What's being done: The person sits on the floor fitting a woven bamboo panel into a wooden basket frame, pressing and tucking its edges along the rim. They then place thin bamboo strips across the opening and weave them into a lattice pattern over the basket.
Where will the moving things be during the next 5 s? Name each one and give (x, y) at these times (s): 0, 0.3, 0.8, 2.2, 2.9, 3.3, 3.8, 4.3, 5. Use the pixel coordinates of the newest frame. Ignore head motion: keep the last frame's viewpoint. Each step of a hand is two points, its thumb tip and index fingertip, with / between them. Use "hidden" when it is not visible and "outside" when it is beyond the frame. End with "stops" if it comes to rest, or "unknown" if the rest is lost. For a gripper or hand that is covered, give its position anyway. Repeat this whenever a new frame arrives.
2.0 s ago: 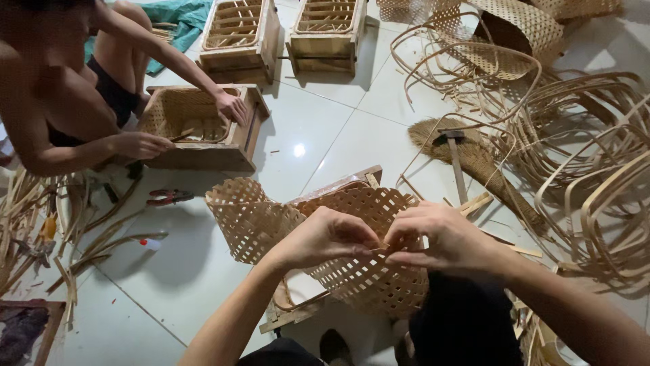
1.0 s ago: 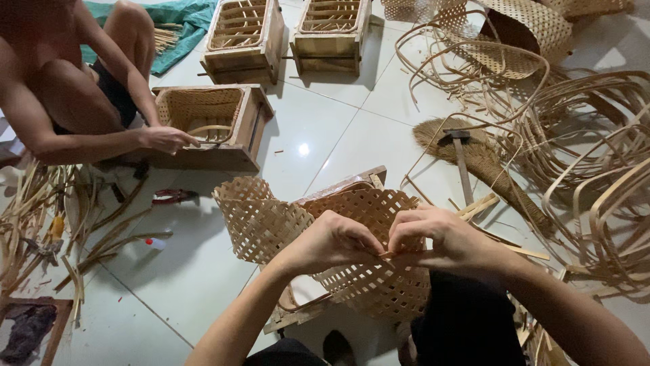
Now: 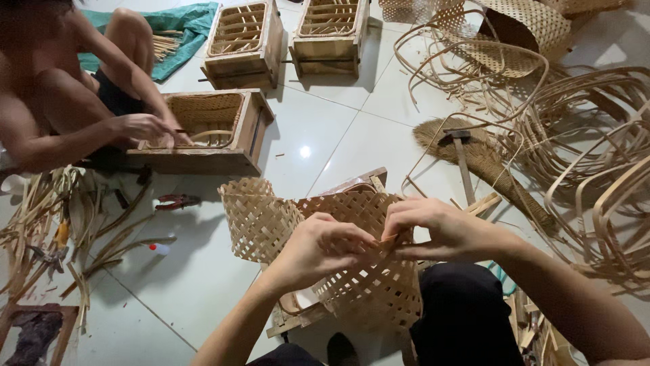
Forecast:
woven bamboo panel: (333, 250) (335, 249) (332, 251) (324, 275) (332, 242) (335, 234) (334, 232) (335, 234) (337, 224)
left hand: (371, 264)/(378, 247) (372, 267)/(378, 255) (364, 279)/(378, 265) (309, 313)/(314, 245) (311, 254)/(312, 236) (315, 261)/(314, 250) (315, 235)/(315, 206) (322, 241)/(320, 217) (327, 245)/(326, 231)
right hand: (396, 259)/(390, 251) (397, 267)/(388, 257) (396, 270)/(383, 263) (381, 292)/(374, 288) (380, 238)/(350, 212) (350, 214)/(345, 214) (338, 232)/(343, 213) (345, 244)/(337, 209) (341, 244)/(333, 239)

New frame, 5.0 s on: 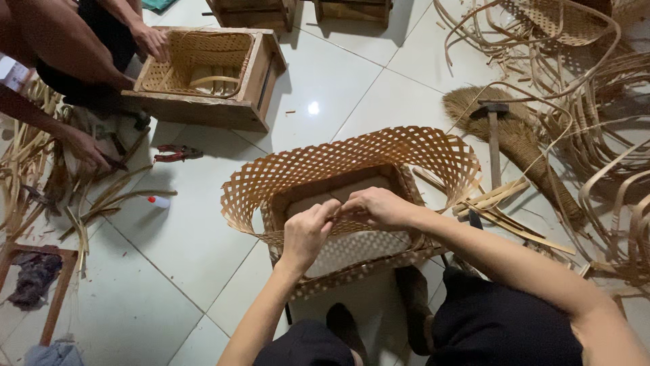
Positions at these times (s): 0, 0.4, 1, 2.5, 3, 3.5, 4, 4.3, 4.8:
woven bamboo panel: (347, 198) (349, 203) (345, 197) (296, 234) (336, 222) (350, 221) (348, 230) stops
left hand: (335, 221)/(336, 206) (336, 224)/(339, 218) (325, 187)/(326, 182) (136, 280)/(158, 252) (234, 243)/(237, 220) (277, 235)/(271, 220) (289, 224)/(279, 231) (298, 216)/(281, 225) (329, 227)/(327, 217)
right hand: (350, 221)/(342, 214) (343, 177)/(335, 161) (352, 196)/(358, 179) (330, 219)/(314, 220) (362, 208)/(348, 204) (372, 213)/(358, 211) (351, 220)/(348, 217) (344, 225)/(341, 221) (346, 223)/(344, 220)

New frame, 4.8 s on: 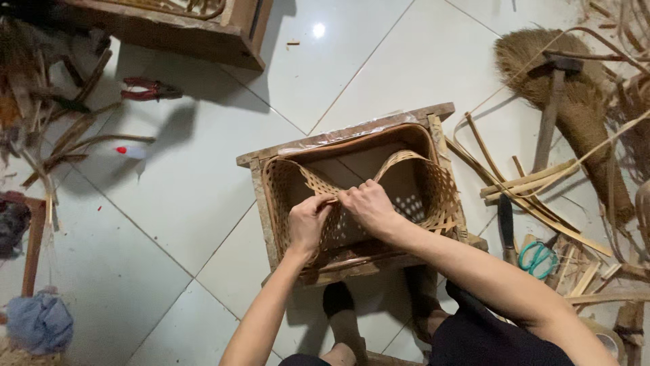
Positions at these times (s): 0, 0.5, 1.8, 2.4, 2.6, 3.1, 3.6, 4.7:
left hand: (331, 206)/(330, 195) (333, 208)/(335, 198) (342, 205)/(340, 183) (277, 171)/(270, 146) (273, 168)/(268, 147) (318, 271)/(306, 244) (382, 267)/(371, 231) (343, 150)/(342, 141)
right hand: (351, 201)/(349, 197) (456, 189)/(459, 167) (418, 186)/(410, 166) (346, 175)/(342, 171) (343, 172)/(340, 166) (359, 244)/(353, 224) (408, 150)/(409, 118) (372, 147)/(362, 137)

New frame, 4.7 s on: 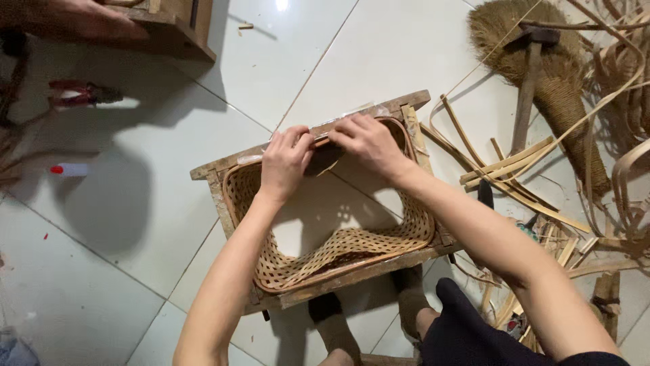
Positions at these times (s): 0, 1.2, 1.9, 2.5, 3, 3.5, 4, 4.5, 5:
left hand: (312, 147)/(310, 137) (351, 297)/(345, 250) (241, 178)/(233, 150) (260, 183)/(245, 144) (326, 173)/(303, 119) (330, 169)/(310, 120) (321, 165)/(305, 127) (322, 165)/(305, 128) (320, 154)/(308, 124)
right hand: (343, 141)/(331, 132) (347, 245)/(337, 236) (317, 174)/(312, 164) (317, 179)/(308, 168) (372, 138)/(357, 124) (295, 305)/(292, 286) (338, 295)/(306, 246) (424, 256)/(426, 238) (314, 169)/(314, 166)

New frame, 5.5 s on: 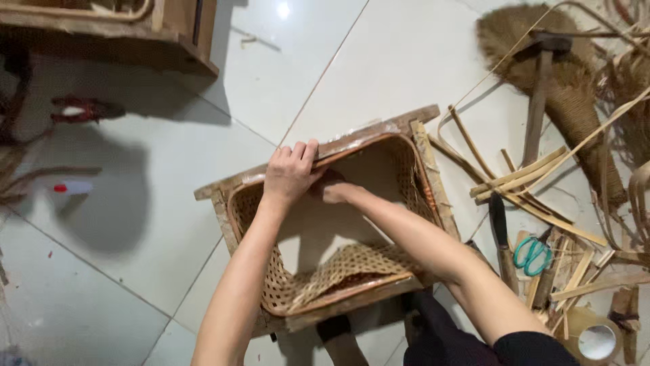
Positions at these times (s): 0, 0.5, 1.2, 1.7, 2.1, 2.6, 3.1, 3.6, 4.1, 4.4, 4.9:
woven bamboo panel: (330, 226) (334, 226) (332, 221) (335, 225) (344, 223) (351, 225) stops
left hand: (322, 169)/(313, 140) (324, 165)/(310, 148) (353, 313)/(355, 277) (351, 308)/(344, 283) (294, 321)/(293, 307) (273, 327)/(279, 315) (273, 328)/(279, 316) (285, 327)/(283, 317) stops
right hand: (303, 188)/(300, 181) (305, 174)/(297, 171) (340, 276)/(333, 264) (374, 280)/(360, 269) (369, 305)/(342, 291) (374, 301)/(347, 293) (372, 301)/(345, 284) (366, 288)/(332, 285) (364, 295)/(334, 281) (357, 297)/(335, 289) (335, 304)/(314, 293)

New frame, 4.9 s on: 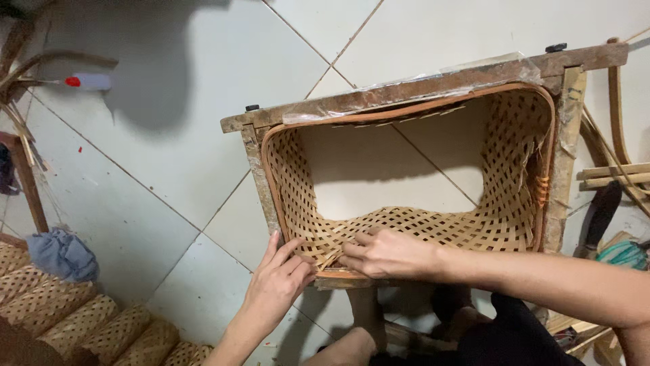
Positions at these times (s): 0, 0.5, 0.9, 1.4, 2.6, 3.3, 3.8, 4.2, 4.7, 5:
woven bamboo panel: (404, 188) (404, 187) (405, 188) (395, 185) (387, 181) (388, 179) (392, 179) (392, 178) (366, 179) (367, 179)
left hand: (310, 278)/(307, 270) (309, 279)/(307, 269) (307, 277)/(305, 268) (332, 290)/(350, 272) (395, 275)/(379, 227) (398, 271)/(383, 230) (402, 271)/(384, 241) (394, 278)/(386, 256) (379, 273)/(379, 249) (377, 268)/(375, 243)
right hand: (365, 269)/(345, 252) (350, 261)/(333, 248) (355, 264)/(334, 253) (415, 271)/(403, 256) (408, 296)/(389, 224) (421, 284)/(390, 238) (423, 285)/(387, 245) (394, 229)/(382, 203) (367, 194)/(356, 183) (583, 115)/(605, 102)

